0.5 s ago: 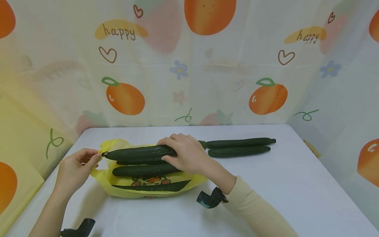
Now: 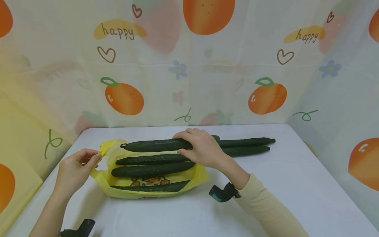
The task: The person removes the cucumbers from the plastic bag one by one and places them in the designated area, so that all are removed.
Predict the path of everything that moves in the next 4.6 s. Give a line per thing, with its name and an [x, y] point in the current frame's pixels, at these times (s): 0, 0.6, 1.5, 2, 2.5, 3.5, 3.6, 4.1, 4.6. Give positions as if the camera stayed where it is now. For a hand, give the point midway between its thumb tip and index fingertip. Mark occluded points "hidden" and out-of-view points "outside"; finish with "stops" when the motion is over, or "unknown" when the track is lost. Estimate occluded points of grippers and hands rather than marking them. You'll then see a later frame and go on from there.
dark green cucumber: [171, 144] [188, 137] [220, 133] [233, 138] [242, 149] [242, 160] stops
right hand: [173, 145] [189, 138] [219, 135] [234, 140] [240, 149] [240, 160] stops

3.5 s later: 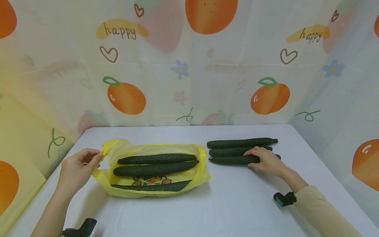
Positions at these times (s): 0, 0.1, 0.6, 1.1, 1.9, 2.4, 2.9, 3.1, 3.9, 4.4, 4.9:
right hand: [242, 160] [242, 160] [242, 159] [243, 159] [243, 159] [242, 160] [244, 159] [244, 159] [242, 152] [237, 144] [224, 138]

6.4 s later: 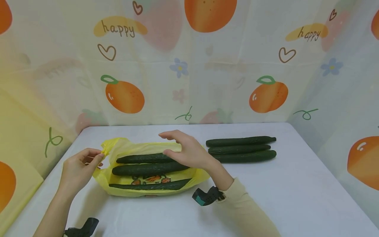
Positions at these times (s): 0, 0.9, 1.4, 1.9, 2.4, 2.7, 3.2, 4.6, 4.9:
thick dark green cucumber: [153, 169] [153, 169] [153, 170] [153, 170] [152, 170] [153, 170] [151, 169] [141, 164] [140, 162]
right hand: [159, 145] [146, 161] [149, 168] [149, 170] [150, 169] [150, 169] [150, 168] [143, 163] [142, 161]

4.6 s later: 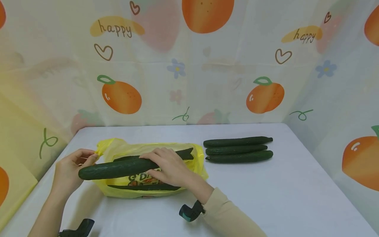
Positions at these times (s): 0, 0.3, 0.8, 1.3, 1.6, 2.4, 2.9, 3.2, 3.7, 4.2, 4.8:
thick dark green cucumber: [138, 165] [137, 163] [148, 156] [167, 146] [181, 143] [220, 136] [236, 139] [243, 144] [249, 152] [249, 159] [247, 165]
right hand: [140, 164] [140, 162] [151, 155] [168, 147] [181, 143] [214, 137] [231, 140] [238, 144] [244, 152] [243, 160] [242, 165]

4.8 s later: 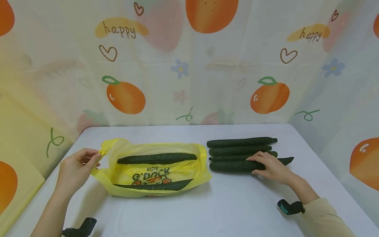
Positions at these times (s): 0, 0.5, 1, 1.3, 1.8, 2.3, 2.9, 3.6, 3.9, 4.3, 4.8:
right hand: [246, 166] [245, 166] [246, 166] [247, 166] [248, 165] [246, 163] [242, 156] [232, 148] [226, 147] [212, 145] [192, 149]

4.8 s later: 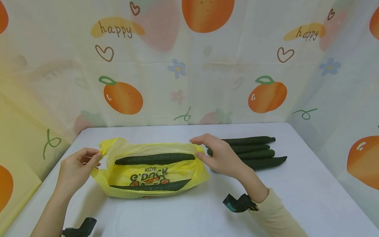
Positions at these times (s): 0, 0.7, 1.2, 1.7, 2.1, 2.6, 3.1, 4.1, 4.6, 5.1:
curved dark green cucumber: [150, 187] [150, 187] [150, 187] [150, 187] [151, 191] [151, 191] [152, 189] [148, 172] [137, 172] [127, 176]
right hand: [190, 149] [158, 164] [149, 174] [146, 185] [147, 190] [146, 190] [146, 186] [149, 172] [142, 172] [137, 172]

